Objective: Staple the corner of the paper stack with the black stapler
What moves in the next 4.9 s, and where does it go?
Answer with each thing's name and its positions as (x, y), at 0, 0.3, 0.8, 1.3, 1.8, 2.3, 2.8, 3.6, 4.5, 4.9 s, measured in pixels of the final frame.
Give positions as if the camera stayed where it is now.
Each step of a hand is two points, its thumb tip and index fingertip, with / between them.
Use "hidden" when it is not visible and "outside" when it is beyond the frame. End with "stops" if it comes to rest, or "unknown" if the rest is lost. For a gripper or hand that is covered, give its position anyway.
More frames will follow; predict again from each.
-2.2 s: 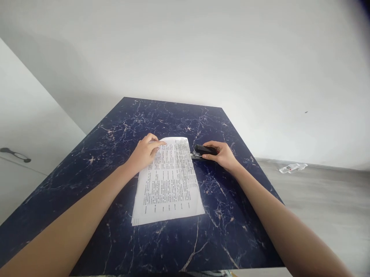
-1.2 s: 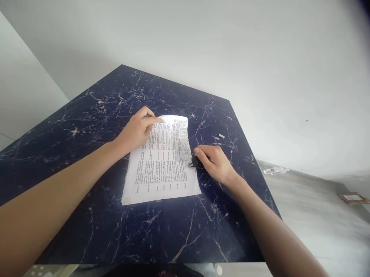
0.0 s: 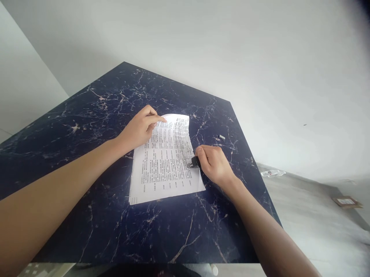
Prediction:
printed paper stack: (167, 158) (168, 159) (169, 159) (170, 159) (170, 159) (170, 159) (169, 159) (166, 158) (213, 182) (216, 182)
black stapler with orange button: (202, 162) (203, 161) (203, 161) (204, 161) (203, 160) (201, 161) (206, 154) (214, 143) (219, 172) (222, 176)
left hand: (157, 123)/(168, 122) (156, 124)/(168, 123) (157, 124)/(169, 123) (157, 124)/(170, 124) (158, 125)/(171, 125) (157, 124)/(170, 125) (158, 124)/(171, 125) (157, 128)/(163, 130) (147, 116)/(153, 115) (147, 111)/(150, 111)
right hand: (199, 147)/(206, 163) (201, 147)/(208, 161) (201, 148)/(208, 161) (203, 147)/(209, 161) (201, 147)/(208, 161) (198, 149)/(205, 162) (191, 152)/(196, 162) (211, 143)/(216, 142) (217, 174)/(219, 164) (217, 143)/(219, 134)

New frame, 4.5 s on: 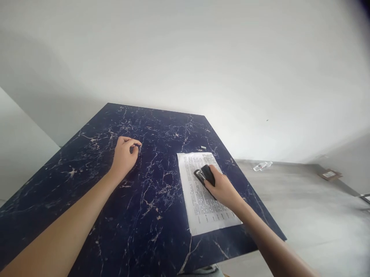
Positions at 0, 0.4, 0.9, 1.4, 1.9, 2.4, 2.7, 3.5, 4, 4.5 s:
printed paper stack: (205, 189) (207, 189) (176, 188) (115, 196) (157, 195) (174, 194) stops
black stapler with orange button: (207, 179) (210, 182) (182, 178) (120, 181) (158, 184) (174, 184) (172, 176) (179, 163) (178, 163) (172, 163)
left hand: (137, 147)/(142, 145) (136, 143)/(139, 143) (101, 134)/(101, 132) (71, 135)/(69, 134) (86, 133)/(88, 133) (143, 149)/(148, 147) (123, 144)/(125, 138) (165, 171)/(163, 162) (163, 169)/(163, 162) (160, 158)/(163, 156)
right hand: (205, 181)/(205, 172) (199, 155)/(200, 147) (159, 150)/(163, 140) (99, 150)/(105, 138) (153, 167)/(149, 158) (170, 174)/(175, 173) (177, 177)/(171, 170) (193, 160)/(182, 154) (184, 164)/(179, 159) (182, 172)/(170, 173)

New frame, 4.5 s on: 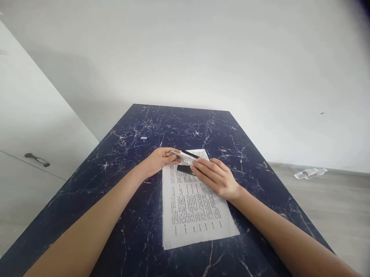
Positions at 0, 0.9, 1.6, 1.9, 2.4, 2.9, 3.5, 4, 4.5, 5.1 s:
black stapler with orange button: (191, 163) (197, 167) (197, 167) (197, 167) (197, 167) (197, 167) (196, 167) (197, 167) (196, 170) (220, 154)
small silver staple strip: hidden hidden (209, 153) (236, 153) (234, 150) (231, 148) stops
left hand: (179, 157)/(182, 155) (196, 173)/(188, 165) (153, 140)/(155, 139) (144, 147)/(149, 141) (170, 153)/(175, 153) (179, 162)/(183, 162) (180, 164)/(183, 163) (178, 166)/(181, 167) (179, 168)/(187, 162) (177, 158)/(178, 152)
right hand: (202, 174)/(189, 174) (196, 175)/(192, 171) (213, 157)/(210, 150) (239, 154)/(235, 149) (221, 150)/(218, 144) (214, 155)/(207, 153) (214, 156)/(207, 156) (212, 156)/(206, 154) (199, 174)/(196, 167) (221, 156)/(220, 150)

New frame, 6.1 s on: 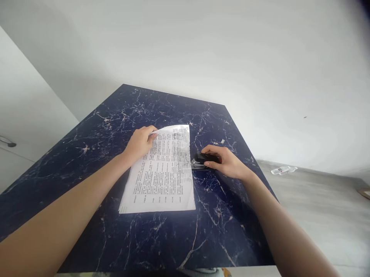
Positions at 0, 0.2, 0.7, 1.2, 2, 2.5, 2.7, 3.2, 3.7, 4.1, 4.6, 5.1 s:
black stapler with orange button: (206, 161) (207, 161) (208, 164) (203, 166) (202, 165) (199, 168) (198, 168) (197, 168) (197, 167) (196, 167) (196, 168) (194, 169)
right hand: (205, 162)/(202, 158) (205, 163)/(203, 160) (207, 165)/(203, 161) (200, 171)/(196, 165) (198, 152)/(208, 166) (193, 154)/(207, 166) (192, 154)/(205, 166) (191, 155)/(199, 169) (192, 155)/(196, 168) (190, 155)/(199, 169) (189, 157)/(198, 168) (186, 159)/(191, 170)

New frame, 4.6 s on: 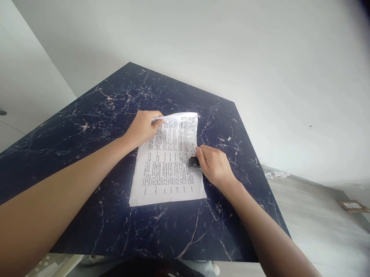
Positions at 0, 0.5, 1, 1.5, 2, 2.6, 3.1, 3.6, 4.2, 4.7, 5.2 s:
printed paper stack: (169, 158) (167, 157) (166, 161) (163, 163) (176, 173) (212, 186) (194, 185) (122, 161) (160, 175) (185, 180) (185, 180)
black stapler with orange button: (201, 162) (198, 162) (214, 156) (233, 143) (182, 170) (221, 186) (203, 179) (134, 152) (165, 167) (174, 168) (188, 149)
left hand: (163, 121)/(166, 123) (163, 121)/(166, 123) (161, 124)/(165, 125) (160, 125)/(163, 126) (156, 112)/(154, 108) (152, 109)/(151, 112) (143, 104)/(145, 107) (78, 83)/(75, 90) (115, 84)/(117, 91) (166, 131)/(171, 133) (168, 137)/(173, 142)
right hand: (198, 149)/(204, 162) (193, 151)/(196, 163) (213, 162)/(216, 160) (229, 146)/(232, 142) (189, 177)/(185, 162) (236, 137)/(235, 136) (183, 131)/(197, 123) (121, 105)/(132, 99) (162, 144)/(162, 132) (174, 181)/(182, 169) (197, 153)/(193, 143)

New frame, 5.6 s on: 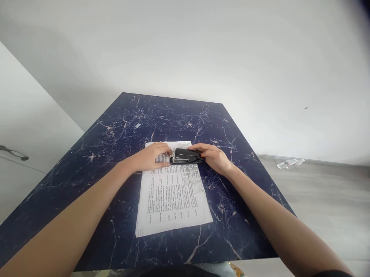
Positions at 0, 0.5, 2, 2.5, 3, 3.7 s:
small silver staple strip: hidden hidden hidden (188, 148) (215, 140) (219, 138)
left hand: (170, 165)/(172, 157) (169, 164)/(171, 158) (167, 145)/(170, 153) (169, 148)/(172, 154) (141, 135)/(143, 131) (142, 135)/(147, 135)
right hand: (202, 155)/(190, 150) (198, 153)/(187, 149) (187, 157)/(187, 144) (197, 152)/(190, 147) (217, 139)/(216, 139) (188, 157)/(185, 148)

